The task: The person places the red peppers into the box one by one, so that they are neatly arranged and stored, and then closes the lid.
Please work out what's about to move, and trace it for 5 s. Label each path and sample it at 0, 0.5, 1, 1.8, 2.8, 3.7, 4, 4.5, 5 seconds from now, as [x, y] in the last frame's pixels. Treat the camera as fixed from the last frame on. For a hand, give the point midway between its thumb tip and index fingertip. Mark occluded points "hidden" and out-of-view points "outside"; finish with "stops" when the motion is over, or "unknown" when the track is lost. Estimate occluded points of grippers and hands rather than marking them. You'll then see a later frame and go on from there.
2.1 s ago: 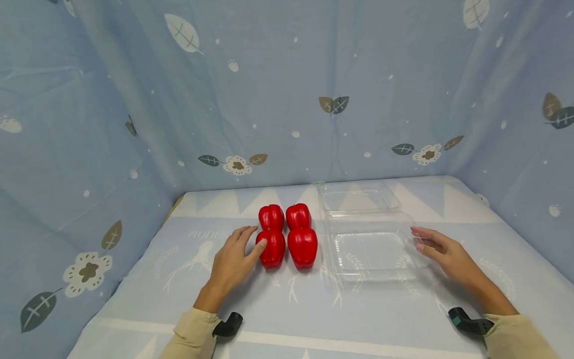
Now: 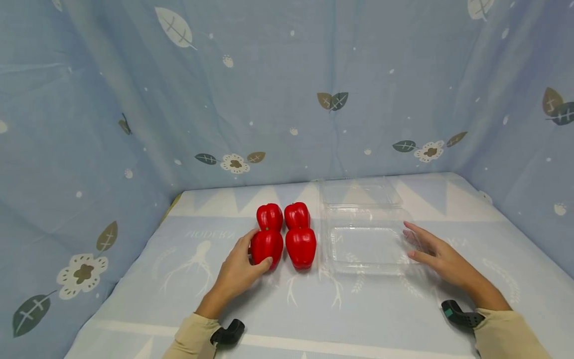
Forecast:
red bell pepper: [266, 248] [264, 245] [261, 243] [257, 240] [282, 223] [313, 214] [326, 214] [338, 214] [348, 213]
left hand: [261, 244] [258, 239] [251, 236] [252, 231] [281, 213] [309, 207] [324, 208] [336, 209] [347, 207]

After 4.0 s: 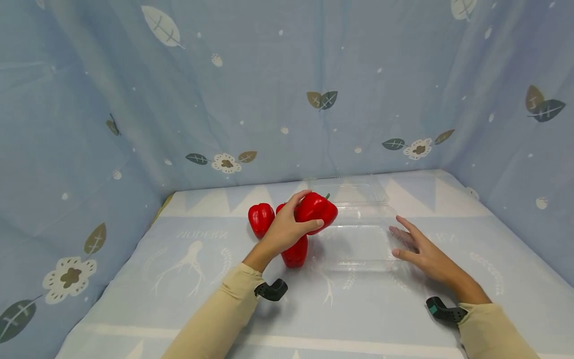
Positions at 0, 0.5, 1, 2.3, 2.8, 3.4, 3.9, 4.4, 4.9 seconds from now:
red bell pepper: [316, 212] [328, 212] [338, 211] [359, 215] [365, 219] [370, 223] stops
left hand: [314, 206] [326, 207] [337, 206] [359, 211] [362, 218] [366, 220] stops

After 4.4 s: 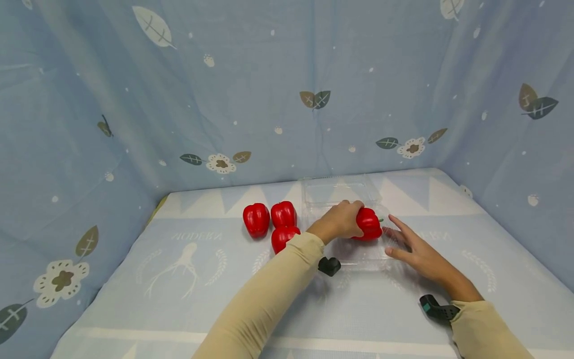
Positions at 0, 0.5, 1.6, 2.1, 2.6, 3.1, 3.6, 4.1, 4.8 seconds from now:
left hand: [361, 221] [362, 221] [362, 219] [356, 219] [341, 219] [309, 220] [281, 224] [281, 231] [284, 238]

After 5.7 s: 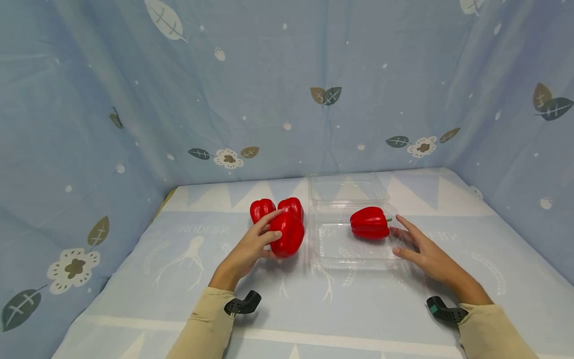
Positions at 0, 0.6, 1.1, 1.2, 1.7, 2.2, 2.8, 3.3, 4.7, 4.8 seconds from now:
red bell pepper: [286, 234] [286, 236] [284, 232] [285, 231] [292, 233] [301, 230] [313, 219] [318, 215] [327, 216] [327, 216]
left hand: [280, 223] [282, 222] [279, 217] [279, 217] [286, 221] [293, 217] [309, 210] [316, 208] [326, 211] [326, 210]

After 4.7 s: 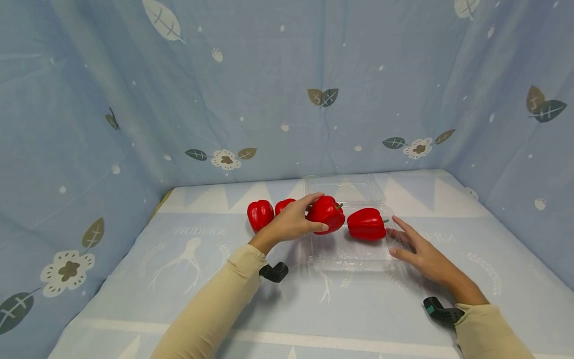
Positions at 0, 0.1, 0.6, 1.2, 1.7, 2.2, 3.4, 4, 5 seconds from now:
red bell pepper: [326, 214] [325, 214] [329, 215] [330, 215] [331, 214] [331, 214] [332, 224] stops
left hand: [323, 211] [323, 211] [327, 213] [330, 213] [330, 212] [330, 212] [334, 221] [334, 221] [299, 215]

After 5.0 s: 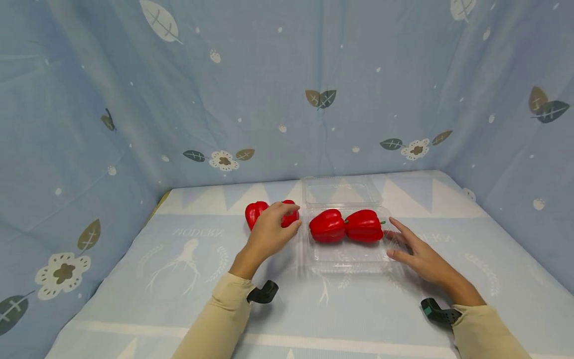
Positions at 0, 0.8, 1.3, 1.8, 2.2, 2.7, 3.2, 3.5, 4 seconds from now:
red bell pepper: [256, 213] [256, 213] [260, 217] [261, 216] [261, 216] [252, 217] [257, 213] [263, 214] [273, 213]
left hand: [297, 216] [254, 207] [256, 209] [260, 211] [259, 212] [247, 208] [251, 205] [254, 205] [268, 208]

